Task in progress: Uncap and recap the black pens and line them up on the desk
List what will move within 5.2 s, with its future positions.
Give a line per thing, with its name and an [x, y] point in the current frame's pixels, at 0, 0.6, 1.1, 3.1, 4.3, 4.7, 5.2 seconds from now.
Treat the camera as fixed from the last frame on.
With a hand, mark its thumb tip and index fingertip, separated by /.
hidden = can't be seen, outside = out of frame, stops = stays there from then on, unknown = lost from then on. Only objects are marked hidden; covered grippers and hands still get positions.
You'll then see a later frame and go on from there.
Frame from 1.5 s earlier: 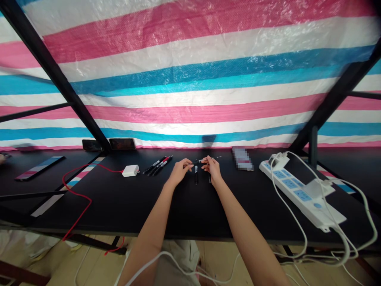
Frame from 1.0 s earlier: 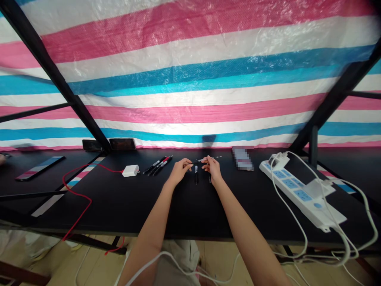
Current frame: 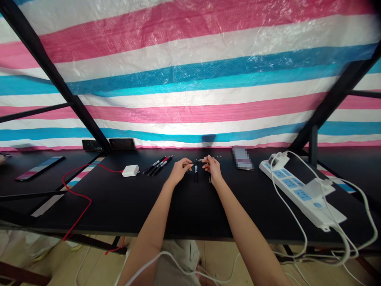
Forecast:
black pen with white label: [190, 165] [190, 165] [196, 163] [161, 166] stops
thin pen refill: [210, 179] [210, 179] hidden hidden [209, 161] [208, 159] [211, 156]
left hand: [193, 165]/[192, 165] [193, 165]/[192, 165] [193, 165]/[193, 165] [234, 185]/[235, 184] [243, 234]/[252, 233] [250, 244]/[262, 254] [245, 236]/[249, 227]
right hand: [208, 155]/[205, 159] [207, 155]/[205, 159] [199, 158]/[198, 159] [206, 167]/[202, 164] [211, 166]/[213, 166] [209, 163]/[211, 168] [212, 159]/[210, 166]

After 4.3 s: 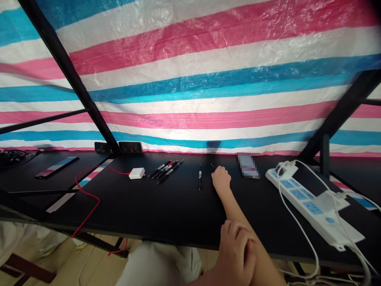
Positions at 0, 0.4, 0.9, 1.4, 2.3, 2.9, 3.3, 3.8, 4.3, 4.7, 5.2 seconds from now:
black pen with white label: [200, 180] [200, 180] [200, 180] [200, 177] [200, 172] [201, 172] [201, 172] [201, 172] [200, 169] [187, 168] [177, 166]
thin pen refill: [213, 167] [213, 165] [215, 162] [216, 165] [219, 162] [221, 164] [221, 164] [220, 163] [209, 159] hidden hidden
left hand: [247, 245]/[256, 245] [253, 256]/[266, 268] [249, 247]/[253, 238] [211, 180]/[210, 174] [199, 172]/[200, 172] [201, 173]/[202, 172] [201, 173]/[202, 172] [201, 173]/[202, 172] [199, 171]/[200, 170] [187, 171]/[187, 169] [179, 171]/[180, 169]
right hand: [216, 172]/[218, 172] [213, 169]/[215, 174] [217, 165]/[215, 172] [217, 162]/[213, 168] [213, 161]/[209, 164] [218, 160]/[214, 163] [218, 159]/[214, 164] [216, 159]/[214, 165] [206, 161]/[202, 163] stops

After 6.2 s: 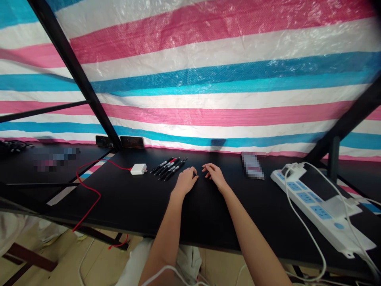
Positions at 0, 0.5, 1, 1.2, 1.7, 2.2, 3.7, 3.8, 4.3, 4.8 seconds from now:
black pen with white label: [176, 168] [176, 168] [180, 167] [188, 166] [200, 170] [198, 171] [200, 181] stops
black pen with white label: [170, 170] [170, 170] [170, 170] [170, 170] [170, 170] [170, 170] [184, 169] [184, 167] [197, 168] [202, 171]
thin pen refill: hidden hidden hidden hidden hidden [215, 166] hidden hidden hidden [208, 184]
left hand: [197, 177]/[196, 175] [191, 172]/[191, 170] [182, 172]/[181, 169] [187, 170]/[188, 168] [200, 174]/[201, 172] [197, 174]/[196, 174] [182, 173]/[180, 169] [182, 173]/[180, 170] [195, 170]/[196, 168] [199, 174]/[200, 173]
right hand: [207, 167]/[203, 167] [206, 167]/[202, 168] [206, 168]/[202, 169] [206, 167]/[202, 168] [211, 161]/[205, 160] [232, 159]/[224, 162] [204, 171]/[202, 165] [204, 171]/[202, 167] [206, 164]/[203, 163] [218, 159]/[210, 161]

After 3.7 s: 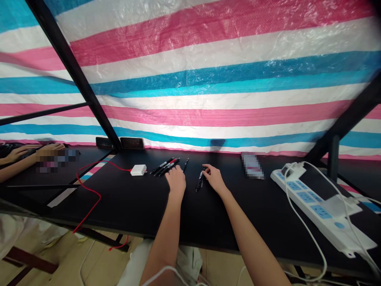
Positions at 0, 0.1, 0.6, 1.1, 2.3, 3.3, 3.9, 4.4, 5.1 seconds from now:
black pen with white label: [183, 169] [183, 168] [195, 168] [200, 171] [197, 181] [199, 182] stops
left hand: [181, 173]/[180, 169] [182, 173]/[180, 170] [195, 171]/[196, 169] [199, 174]/[200, 173] [200, 175]/[195, 178] [201, 175]/[197, 178] [200, 175]/[196, 178] [200, 174]/[197, 177] [200, 172]/[196, 176]
right hand: [203, 171]/[202, 166] [204, 172]/[201, 167] [206, 164]/[203, 164] [217, 159]/[210, 161] [207, 171]/[210, 165] [206, 173]/[204, 167] [208, 172]/[206, 165] [210, 170]/[208, 165] [209, 168]/[208, 164]

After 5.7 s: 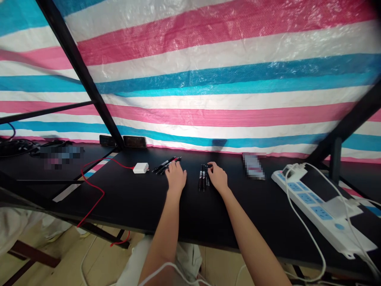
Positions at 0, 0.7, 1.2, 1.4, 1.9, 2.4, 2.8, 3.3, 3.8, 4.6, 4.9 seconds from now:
black pen with white label: [173, 163] [184, 168] [206, 164] [205, 164] [196, 162] [198, 170] [198, 174] stops
red and black pen: [166, 166] [166, 166] [166, 166] [166, 166] [166, 166] [166, 166] [166, 166] [166, 166] [171, 164] [202, 163] [204, 166]
thin pen refill: hidden hidden hidden hidden [217, 161] [214, 176] [210, 176] stops
left hand: [184, 171]/[180, 163] [181, 170]/[180, 165] [205, 165]/[206, 163] [204, 166]/[205, 164] [196, 163]/[195, 162] [199, 169]/[194, 173] [199, 170]/[195, 173] [199, 170]/[196, 173] [178, 168]/[174, 164] [200, 167]/[201, 164] [203, 169]/[204, 167]
right hand: [211, 169]/[209, 165] [211, 169]/[208, 165] [216, 157]/[208, 156] [216, 157]/[210, 154] [234, 157]/[225, 155] [215, 163]/[214, 163] [211, 167]/[210, 162] [210, 169]/[207, 164] [210, 169]/[207, 165] [213, 159]/[207, 161] [214, 160]/[209, 158]

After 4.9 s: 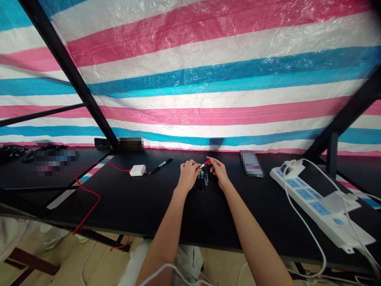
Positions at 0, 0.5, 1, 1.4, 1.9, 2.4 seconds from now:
red and black pen: [201, 166] [198, 166] [190, 169] [193, 171] [194, 174] [194, 174]
black pen with white label: [161, 166] [161, 166] [161, 166] [161, 166] [165, 165] [202, 163]
thin pen refill: hidden [215, 161] [212, 174] [208, 176] stops
left hand: [201, 169]/[202, 166] [196, 168]/[195, 167] [191, 166]/[188, 169] [192, 168]/[190, 170] [169, 168]/[165, 166] [197, 165]/[199, 165]
right hand: [212, 159]/[207, 157] [232, 156]/[226, 156] [214, 164]/[214, 161] [210, 168]/[207, 164] [211, 167]/[207, 163] [216, 157]/[209, 157]

